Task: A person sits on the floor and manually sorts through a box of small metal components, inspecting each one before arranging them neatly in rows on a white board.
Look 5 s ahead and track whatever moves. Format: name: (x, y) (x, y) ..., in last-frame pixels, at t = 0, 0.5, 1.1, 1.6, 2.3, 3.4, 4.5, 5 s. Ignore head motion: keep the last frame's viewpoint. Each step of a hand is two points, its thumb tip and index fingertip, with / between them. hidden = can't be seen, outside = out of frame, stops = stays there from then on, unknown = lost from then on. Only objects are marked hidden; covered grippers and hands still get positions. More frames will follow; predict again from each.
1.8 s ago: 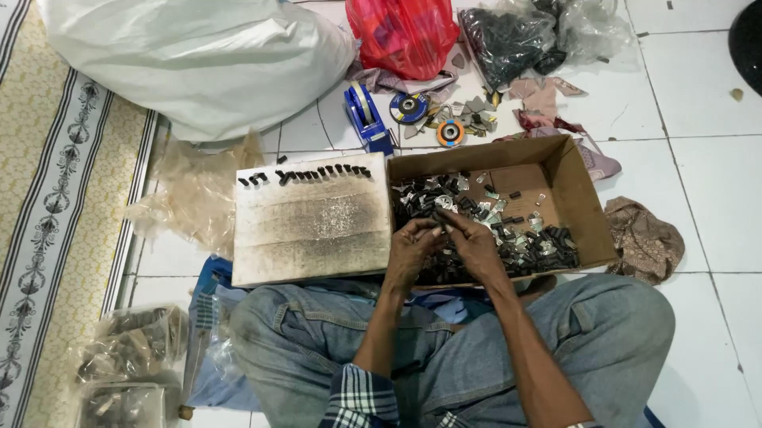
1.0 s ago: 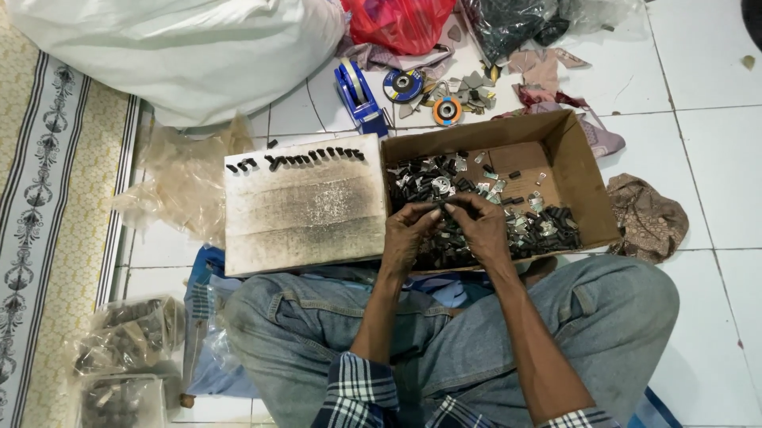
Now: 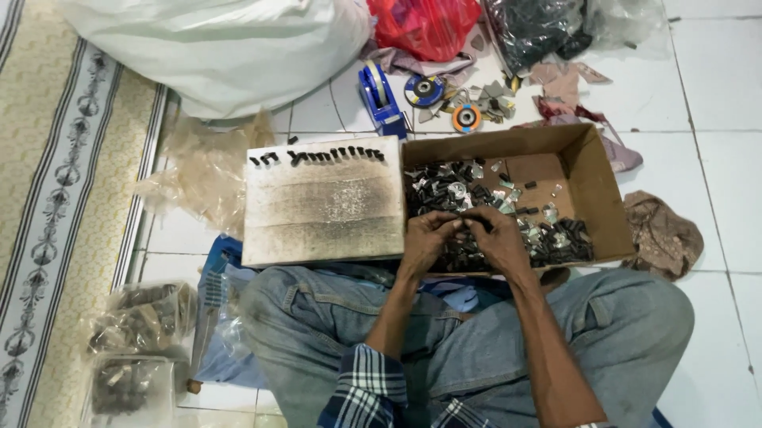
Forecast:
small black metal component: (462, 218) (423, 222) (398, 162) (395, 160) (406, 161) (393, 160) stops
left hand: (460, 225)/(458, 217) (424, 229)/(424, 218) (403, 204)/(395, 171) (406, 199)/(397, 164) (404, 199)/(398, 165) (414, 200)/(397, 177) (446, 243)/(445, 250) (464, 230)/(468, 224)
right hand: (471, 224)/(462, 215) (433, 227)/(434, 216) (407, 167)/(414, 149) (413, 161)/(417, 146) (413, 165)/(416, 147) (523, 248)/(527, 249) (472, 251)/(464, 239) (480, 215)/(479, 215)

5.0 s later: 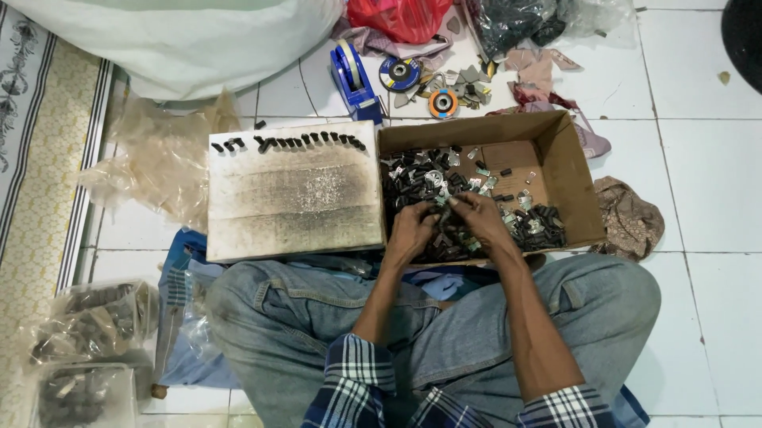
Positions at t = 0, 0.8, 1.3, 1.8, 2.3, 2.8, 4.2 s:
right hand: (450, 203)/(449, 203) (453, 196)/(455, 188) (445, 206)/(447, 196) (449, 201)/(449, 199) (451, 198)/(453, 188) (446, 202)/(449, 193) (450, 222)/(445, 217)

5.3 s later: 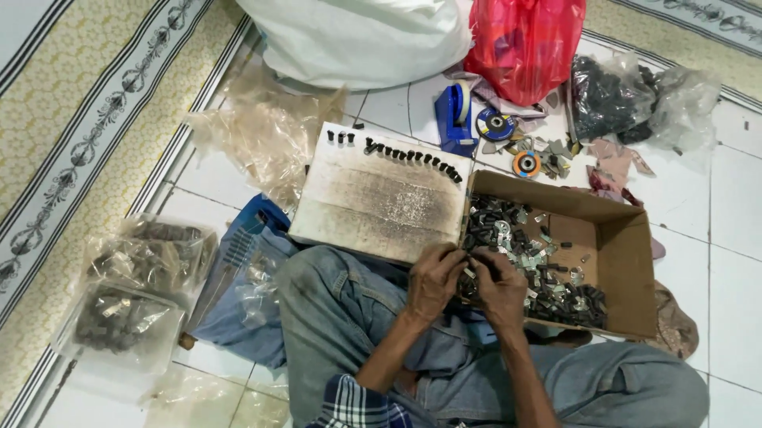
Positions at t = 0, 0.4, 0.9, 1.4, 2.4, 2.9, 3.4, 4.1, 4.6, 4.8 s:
small black metal component: (468, 256) (452, 208) (453, 191) (453, 194) (453, 198) (450, 200) (457, 193) stops
left hand: (466, 259)/(466, 249) (450, 214)/(451, 206) (448, 201)/(450, 191) (448, 204)/(448, 193) (448, 207)/(450, 196) (449, 210)/(448, 197) (454, 222)/(441, 194) (475, 286)/(487, 273) (484, 275)/(481, 275) (469, 274)/(467, 269)
right hand: (477, 262)/(475, 249) (461, 211)/(457, 203) (453, 209)/(451, 192) (455, 209)/(450, 196) (457, 215)/(450, 196) (474, 248)/(476, 234) (488, 271)/(487, 257) (478, 274)/(479, 267) (482, 275)/(483, 261) (488, 278)/(484, 267)

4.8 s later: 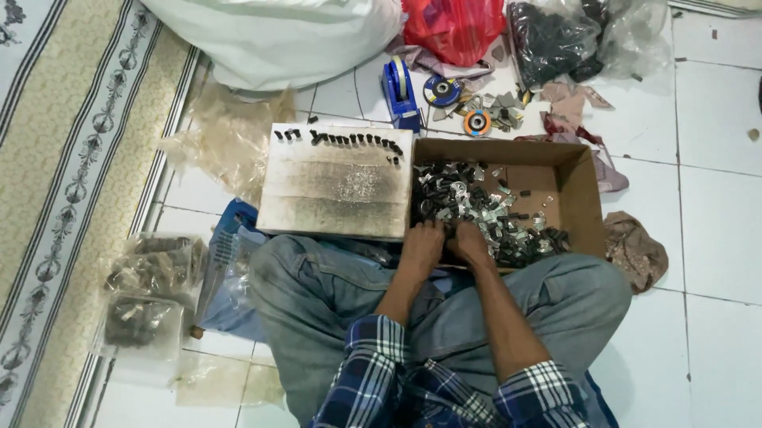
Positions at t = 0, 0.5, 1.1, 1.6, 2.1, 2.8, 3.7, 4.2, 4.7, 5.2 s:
small black metal component: hidden hidden hidden hidden hidden hidden hidden hidden (452, 216) (436, 229)
left hand: (435, 234)/(433, 229) (446, 234)/(447, 231) (442, 239)/(449, 227) (451, 251)/(448, 232) (453, 246)/(446, 226) (448, 239)/(446, 211) (456, 237)/(454, 228) (451, 234)/(450, 228) (448, 219)/(442, 200) (424, 229)/(432, 219)
right hand: (457, 235)/(455, 225) (456, 224)/(461, 224) (459, 249)/(460, 234) (454, 258)/(460, 244) (455, 238)/(450, 231) (457, 221)/(459, 213) (463, 205)/(467, 197) (453, 198)/(452, 188) (459, 214)/(461, 202) (450, 240)/(451, 234)

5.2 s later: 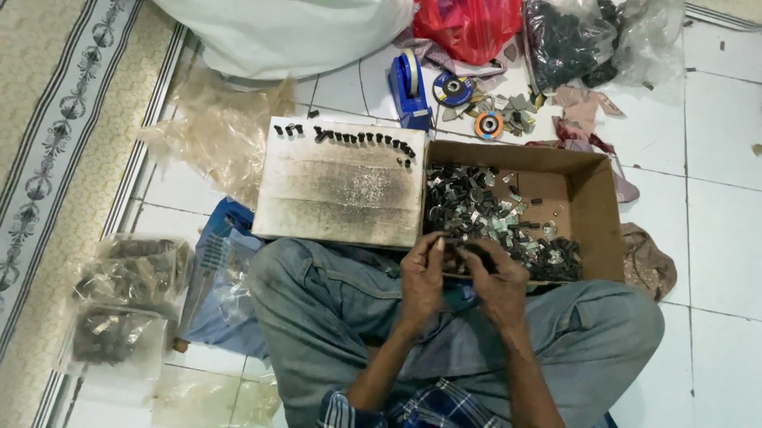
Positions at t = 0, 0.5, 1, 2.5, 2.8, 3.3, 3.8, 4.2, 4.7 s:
small black metal component: (451, 243) (432, 249) (465, 257) (454, 275) (442, 266) (412, 238) (401, 153) (393, 149) (393, 150)
left hand: (438, 242)/(446, 231) (441, 251)/(441, 235) (462, 263)/(461, 251) (451, 284)/(452, 276) (437, 271)/(442, 258) (404, 248)/(404, 231) (393, 192)/(382, 154) (390, 185)/(387, 150) (392, 184)/(388, 150)
right hand: (466, 255)/(468, 249) (484, 248)/(482, 236) (481, 260)/(481, 251) (465, 270)/(457, 266) (453, 270)/(448, 262) (424, 243)/(420, 233) (403, 157)/(401, 152) (399, 150)/(393, 144) (400, 157)/(396, 148)

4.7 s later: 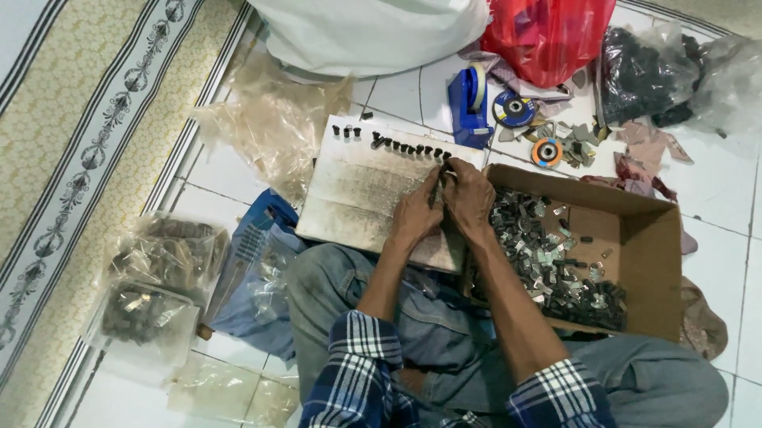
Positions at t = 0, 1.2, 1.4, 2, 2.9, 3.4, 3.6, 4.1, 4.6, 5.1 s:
left hand: (438, 204)/(439, 167) (431, 210)/(424, 185) (441, 214)/(437, 202) (483, 261)/(496, 250) (495, 264)/(500, 244) (491, 256)/(494, 251) (491, 256)/(494, 250) (497, 261)/(499, 246) (500, 257)/(506, 243) (499, 257)/(493, 250)
right hand: (449, 175)/(447, 165) (517, 218)/(515, 205) (519, 247)/(513, 236) (492, 258)/(492, 251) (508, 247)/(509, 243) (516, 242)/(508, 239) (509, 248)/(508, 243) (508, 249)/(505, 249) (507, 247)/(499, 247) (509, 251)/(509, 248)

